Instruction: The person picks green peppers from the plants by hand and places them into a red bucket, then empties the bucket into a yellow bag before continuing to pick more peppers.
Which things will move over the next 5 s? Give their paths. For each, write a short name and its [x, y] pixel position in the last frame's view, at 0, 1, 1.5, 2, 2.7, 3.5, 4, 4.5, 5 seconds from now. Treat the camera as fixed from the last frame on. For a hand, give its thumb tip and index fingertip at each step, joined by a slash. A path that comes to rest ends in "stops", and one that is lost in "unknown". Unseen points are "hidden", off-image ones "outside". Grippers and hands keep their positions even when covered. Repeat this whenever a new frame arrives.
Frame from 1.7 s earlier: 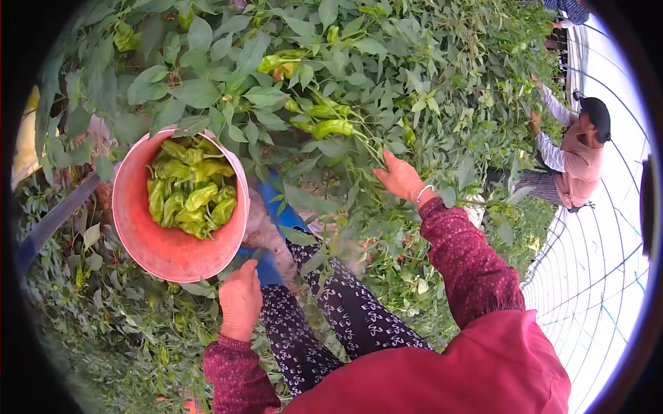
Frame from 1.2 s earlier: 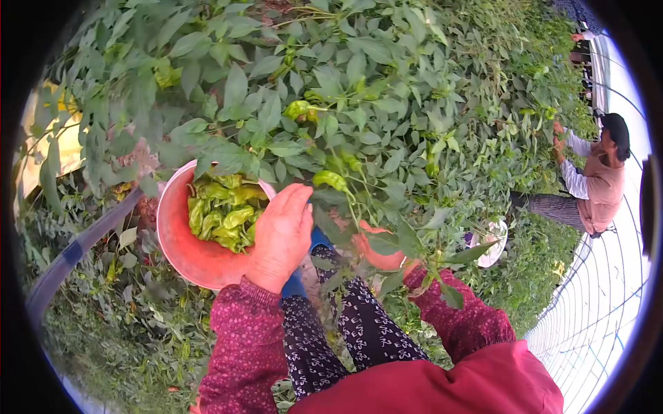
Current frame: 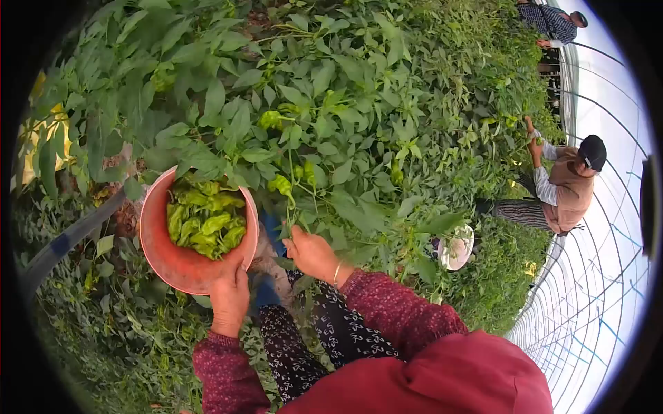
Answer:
large green pepper: hidden hidden [396, 174] [406, 196] [384, 204] [394, 197] [427, 220] [208, 220] hidden
left hand: [241, 268]/[240, 259] [306, 216]/[307, 210] [308, 217]/[308, 211] [304, 222]/[307, 214] [365, 227]/[362, 208] [414, 207]/[405, 192] [421, 240]/[414, 217] [214, 242]/[200, 229] [358, 212]/[368, 199]
right hand: [289, 244]/[295, 237] [398, 176]/[402, 174] [395, 176]/[401, 179] [404, 201]/[407, 197] [384, 223]/[393, 208] [383, 227]/[379, 220] [394, 204]/[393, 205] [376, 236]/[382, 219] [334, 261]/[333, 250]

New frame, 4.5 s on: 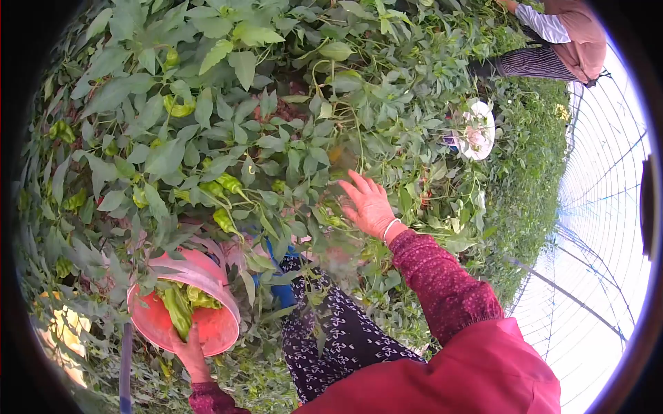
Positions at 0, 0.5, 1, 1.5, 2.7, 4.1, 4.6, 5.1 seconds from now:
handful of green peppers: hidden hidden hidden hidden hidden [326, 230] [430, 242] [411, 236]
left hand: [193, 327]/[179, 320] [294, 216]/[296, 193] [290, 245]/[294, 233] [300, 245]/[298, 232] [297, 241]/[297, 222] [289, 301]/[283, 280] [302, 354]/[299, 344] [352, 351]/[353, 337]
right hand: [348, 210]/[345, 183] [312, 267]/[305, 254] [309, 214]/[302, 198] [278, 180]/[280, 178] [282, 167]/[285, 160] [338, 247]/[340, 224] [410, 257]/[411, 242] [396, 260]/[396, 239]

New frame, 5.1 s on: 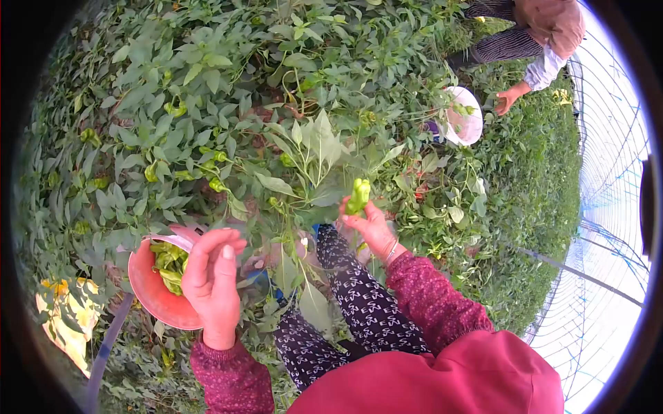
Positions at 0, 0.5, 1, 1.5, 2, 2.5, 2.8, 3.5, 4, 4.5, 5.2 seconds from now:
handful of green peppers: [358, 196] [353, 205] [346, 220] [337, 217] [323, 206] [330, 210] [313, 196] [282, 170] [266, 155] [275, 172] [280, 190]
left hand: [238, 253]/[239, 238] [349, 212]/[339, 189] [357, 220]/[344, 211] [351, 195]/[344, 198] [342, 192]/[332, 201] [343, 194]/[344, 200] [338, 194]/[332, 207] [372, 185]/[363, 196] [305, 159]/[306, 153] [311, 187]/[311, 183] [319, 199]/[317, 199]
right hand: [345, 219]/[345, 201] [356, 215]/[341, 195] [321, 166]/[313, 174] [316, 171]/[312, 178] [309, 175]/[312, 183] [312, 173]/[314, 183] [315, 175]/[317, 185] [318, 171]/[322, 180] [327, 180]/[323, 185] [338, 193]/[337, 189] [330, 194]/[327, 188]

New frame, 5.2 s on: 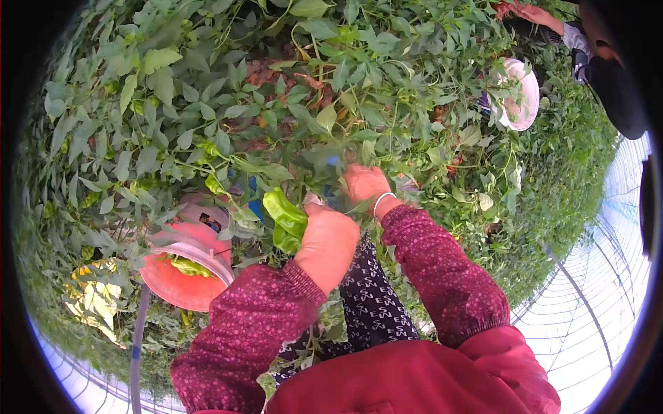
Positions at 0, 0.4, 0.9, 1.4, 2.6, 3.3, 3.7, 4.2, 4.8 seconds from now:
handful of green peppers: [285, 219] [168, 284] hidden hidden hidden hidden hidden hidden hidden
slender green pepper: hidden hidden hidden hidden [293, 192] [288, 215] [286, 221] [269, 228] [184, 261]
left hand: [333, 234]/[331, 231] [215, 276]/[210, 268] [246, 192]/[240, 193] [338, 150]/[335, 147] [344, 187]/[343, 182] [342, 207]/[341, 201] [338, 200]/[337, 194] [320, 201]/[319, 200] [225, 202]/[217, 201]
right hand: [350, 195]/[347, 184] [354, 202]/[347, 192] [392, 208]/[385, 193] [390, 207]/[387, 195] [377, 206]/[371, 185] [354, 197]/[351, 193] [341, 193]/[343, 188] [322, 199]/[320, 187] [359, 188]/[353, 174]

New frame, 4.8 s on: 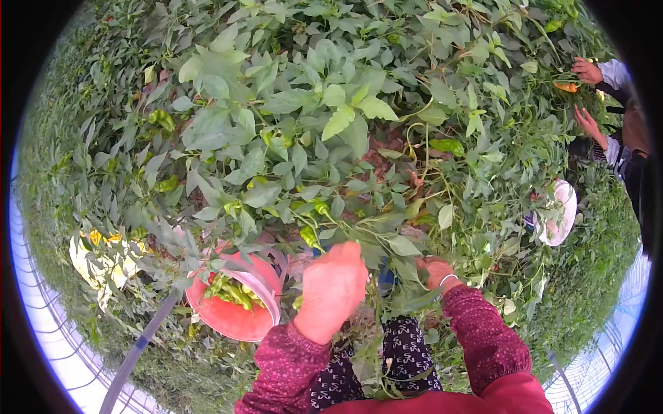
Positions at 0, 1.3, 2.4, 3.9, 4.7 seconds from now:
left hand: [359, 268]/[353, 266] [233, 308]/[233, 302] [314, 102]/[322, 95] [305, 114]/[313, 100] [348, 200]/[345, 185]
right hand: [422, 278]/[420, 265] [408, 199]/[409, 186] [350, 239]/[351, 230] [355, 233]/[353, 225] [370, 143]/[367, 133]

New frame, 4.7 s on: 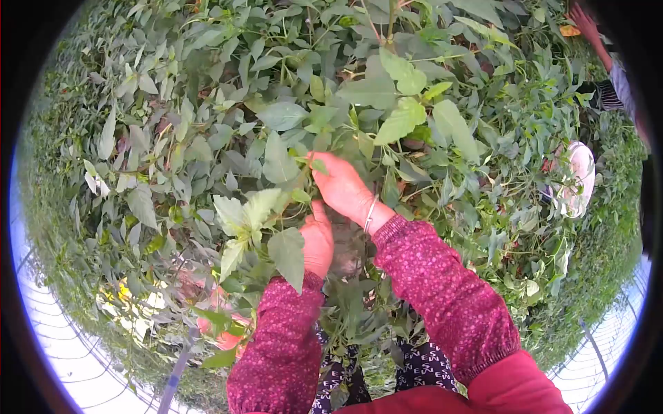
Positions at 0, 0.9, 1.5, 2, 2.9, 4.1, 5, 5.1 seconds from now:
handful of light green peppers: hidden [291, 172] [277, 155] [271, 162] [367, 212] [277, 305] hidden hidden
left hand: [321, 227]/[314, 211] [337, 229]/[331, 224] [291, 196]/[284, 185] [291, 207]/[287, 191] [300, 186]/[292, 164] [276, 315]/[250, 287] [204, 314]/[198, 306] [200, 292]/[194, 282]
right hand: [318, 171]/[313, 158] [289, 203]/[303, 152] [297, 191]/[304, 159] [298, 187]/[297, 166] [359, 233]/[358, 208] [320, 331]/[302, 286] [279, 267]/[272, 258] [294, 263]/[286, 255]

